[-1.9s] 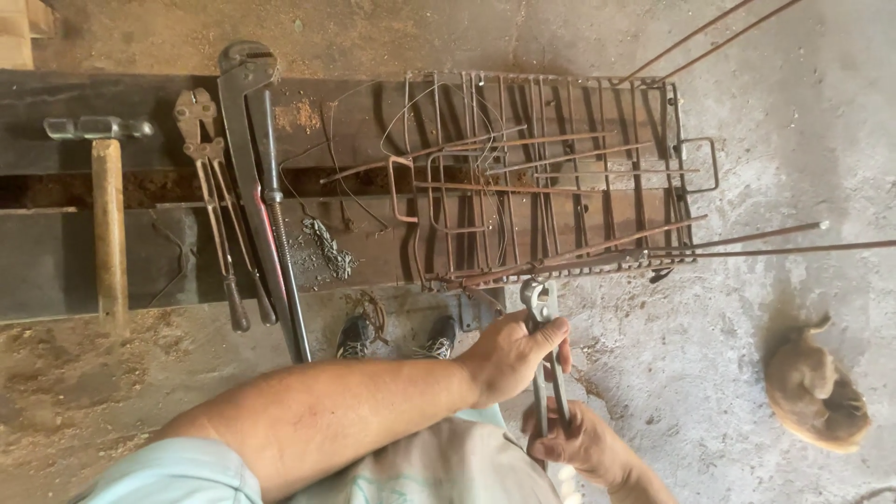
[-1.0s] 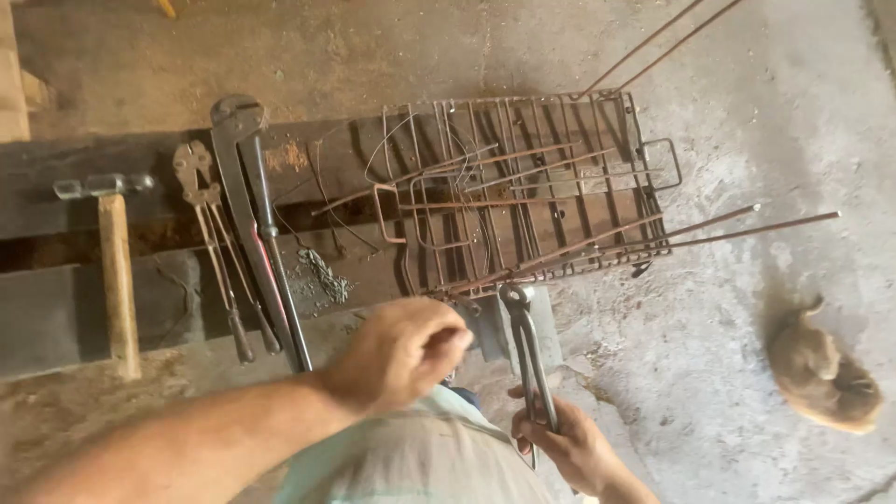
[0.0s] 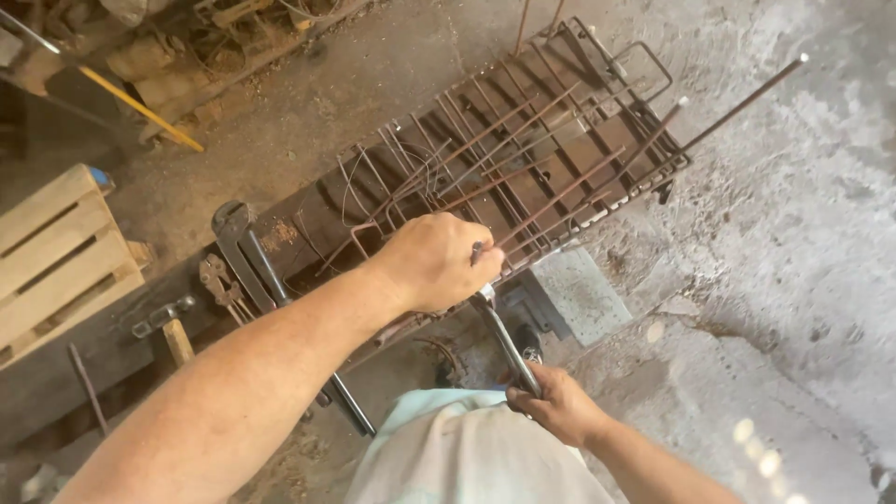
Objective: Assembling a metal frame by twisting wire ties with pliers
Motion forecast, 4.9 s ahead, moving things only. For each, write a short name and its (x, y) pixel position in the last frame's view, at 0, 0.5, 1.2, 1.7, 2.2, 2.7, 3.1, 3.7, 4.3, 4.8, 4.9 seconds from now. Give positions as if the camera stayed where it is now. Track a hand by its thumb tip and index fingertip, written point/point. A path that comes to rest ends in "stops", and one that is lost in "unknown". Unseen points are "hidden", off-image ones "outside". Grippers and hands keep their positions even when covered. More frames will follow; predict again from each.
steel pincer pliers: (510, 347) (496, 350) (492, 349) (523, 364) (522, 361) (523, 384) (532, 372) (530, 366) (528, 372) (521, 359) (526, 360)
left hand: (497, 251)/(462, 276) (491, 260)/(475, 281) (495, 262)/(481, 289) (479, 260)/(465, 282) (472, 258)/(453, 279) (473, 258)/(454, 278) (471, 259)/(453, 278) (475, 263)/(456, 282) (478, 286)/(458, 280) (308, 289)/(349, 297) (324, 333)/(355, 348)
right hand: (507, 393)/(504, 388) (497, 379)/(495, 382) (490, 373)/(486, 375) (540, 416)/(531, 432) (510, 436)/(535, 370) (526, 443)/(501, 381) (535, 405)/(513, 384) (522, 414)/(541, 409) (531, 388)/(532, 424) (530, 393)/(533, 416) (531, 385)/(528, 410)

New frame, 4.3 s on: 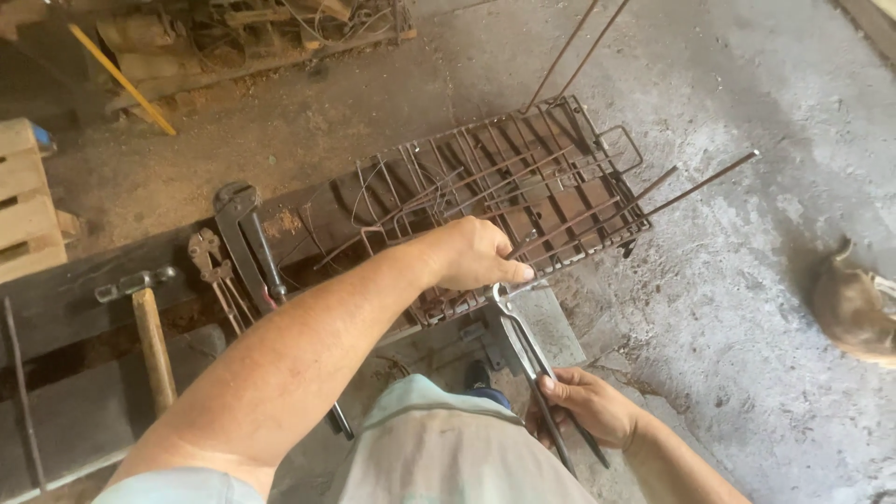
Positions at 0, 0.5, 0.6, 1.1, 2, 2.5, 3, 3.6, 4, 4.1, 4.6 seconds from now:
steel pincer pliers: (536, 367) (530, 355) (532, 358) (532, 353) (457, 380) (458, 357) (467, 353) (465, 341) (463, 334) (464, 333) (472, 338)
left hand: (530, 272)/(502, 269) (378, 254)/(400, 272) (372, 301)/(391, 322) (428, 419)/(441, 412) (487, 407)/(512, 362) (464, 361)/(481, 353) (466, 370)/(462, 363) (472, 367)/(458, 355) (468, 359)/(457, 348) (468, 358)/(458, 345) (474, 362)/(463, 347)
right hand: (539, 379)/(533, 415) (537, 384)/(534, 408) (535, 380)/(528, 405) (543, 367)/(530, 365) (493, 395)/(472, 377) (514, 364)/(509, 323) (496, 340)/(500, 304) (482, 318)/(483, 251) (477, 307)/(488, 260) (477, 306)/(489, 261) (480, 317)/(482, 267)

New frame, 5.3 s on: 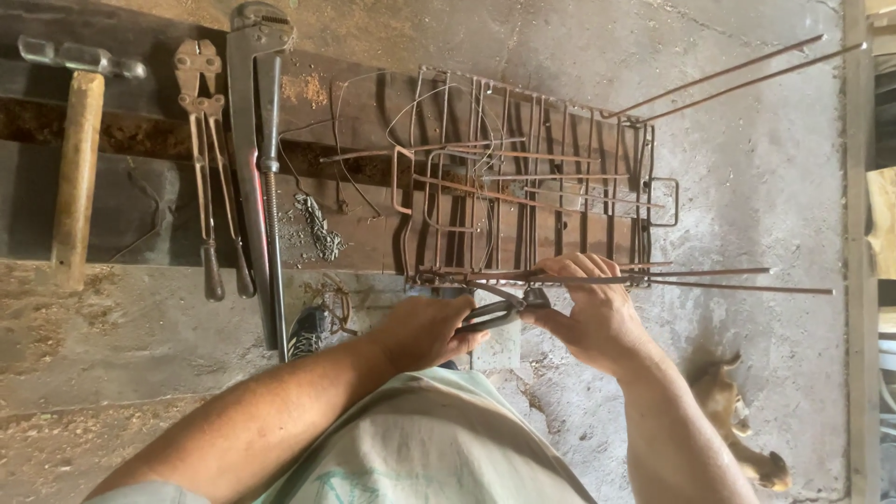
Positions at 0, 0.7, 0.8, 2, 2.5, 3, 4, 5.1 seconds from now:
steel pincer pliers: (480, 319) (471, 325) (470, 325) (473, 313) (474, 308) (440, 330) (461, 322) (481, 305)
left hand: (478, 339)/(471, 326) (461, 344)/(451, 329) (462, 344)/(451, 328) (465, 330)/(456, 316) (467, 319)/(455, 318) (426, 345)/(413, 340) (462, 339)/(451, 344) (489, 312)/(474, 324)

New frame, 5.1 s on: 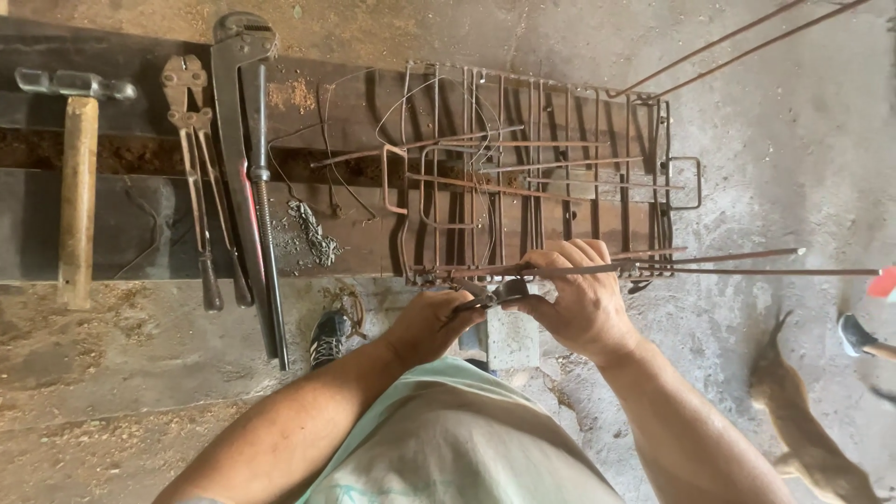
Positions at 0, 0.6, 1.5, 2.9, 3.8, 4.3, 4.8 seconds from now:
steel pincer pliers: (473, 304) (480, 314) (480, 311) (105, 299) hidden hidden hidden
left hand: (481, 312)/(468, 324) (481, 324)/(473, 324) (473, 335)/(450, 335) (99, 284)/(106, 271) (22, 164)/(30, 136) (170, 229)/(175, 207) (140, 233)/(150, 190)
right hand: (502, 309)/(525, 264) (508, 320)/(523, 265) (523, 315)/(529, 258) (492, 361)/(503, 319) (462, 468)/(462, 448) (460, 492)/(467, 476) (454, 483)/(462, 472)

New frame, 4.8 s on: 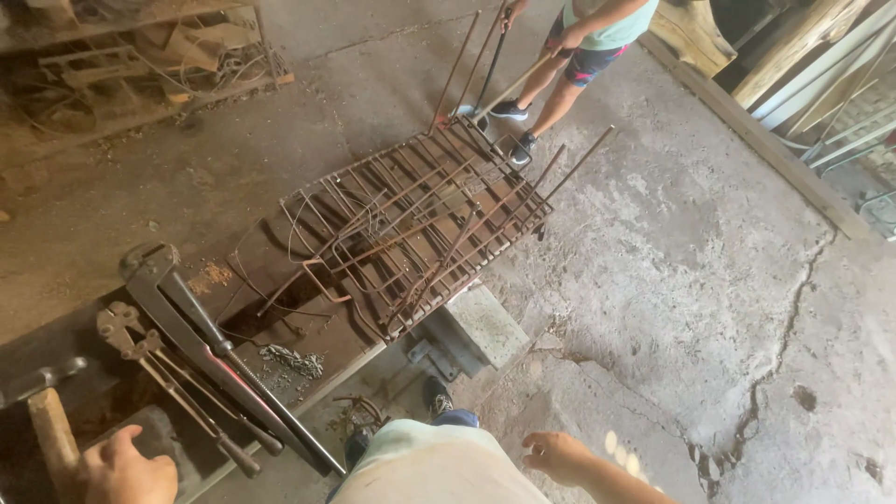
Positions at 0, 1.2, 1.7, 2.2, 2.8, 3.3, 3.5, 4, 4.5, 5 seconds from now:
short bent piece of tie wire: hidden hidden (592, 311) (620, 283) (618, 271) (626, 239) (619, 243) (620, 228) (592, 194) (556, 203)
left hand: (149, 466)/(135, 427) (458, 429)/(486, 429) (585, 311)/(585, 303) (605, 298)/(606, 304) (607, 281)/(591, 291) (612, 253)/(610, 267) (607, 260)/(605, 273) (605, 260)/(600, 261) (596, 211)/(597, 213) (548, 224)/(546, 226)
right hand: (524, 458)/(525, 448) (506, 407)/(475, 402) (597, 320)/(589, 326) (622, 301)/(611, 312) (607, 290)/(601, 301) (615, 250)/(609, 256) (608, 252)/(603, 254) (609, 223)/(607, 238) (577, 178)/(555, 190) (551, 178)/(530, 178)

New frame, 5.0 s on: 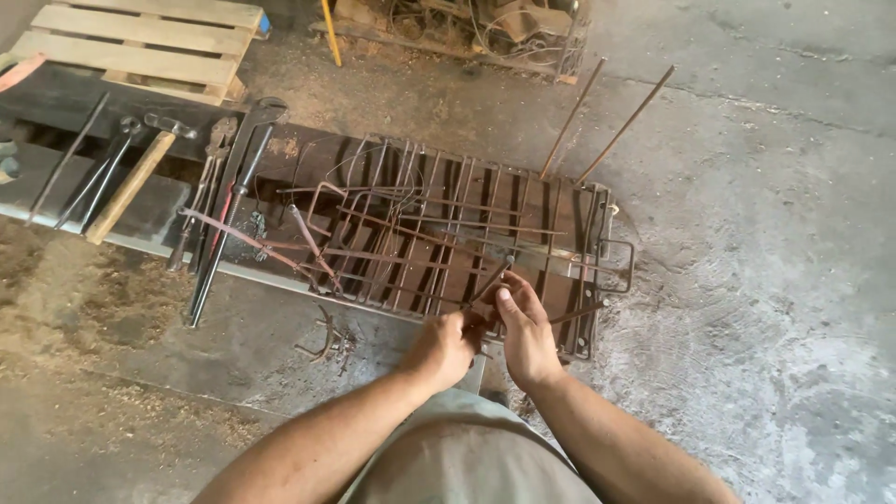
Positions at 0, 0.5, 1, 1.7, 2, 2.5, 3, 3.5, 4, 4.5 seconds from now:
short bent piece of tie wire: (490, 321) (482, 307) (481, 303) (475, 308) (471, 313) (477, 306) (477, 306) (474, 312) (475, 314) (484, 313)
left hand: (474, 334)/(479, 337) (485, 321)/(489, 329) (481, 315)/(487, 316) (474, 324)/(486, 325) (465, 331)/(472, 329) (483, 318)/(487, 325) (481, 314)/(488, 323) (465, 331)/(473, 333) (467, 344)/(457, 347) (467, 336)/(463, 341)
right hand: (503, 289)/(502, 274) (496, 280)/(485, 267) (486, 281)/(486, 270) (475, 300)/(479, 273) (478, 299)/(486, 275) (472, 297)/(482, 266) (470, 293)/(478, 272) (476, 299)/(490, 282) (474, 302)/(483, 277) (478, 306)/(482, 284)

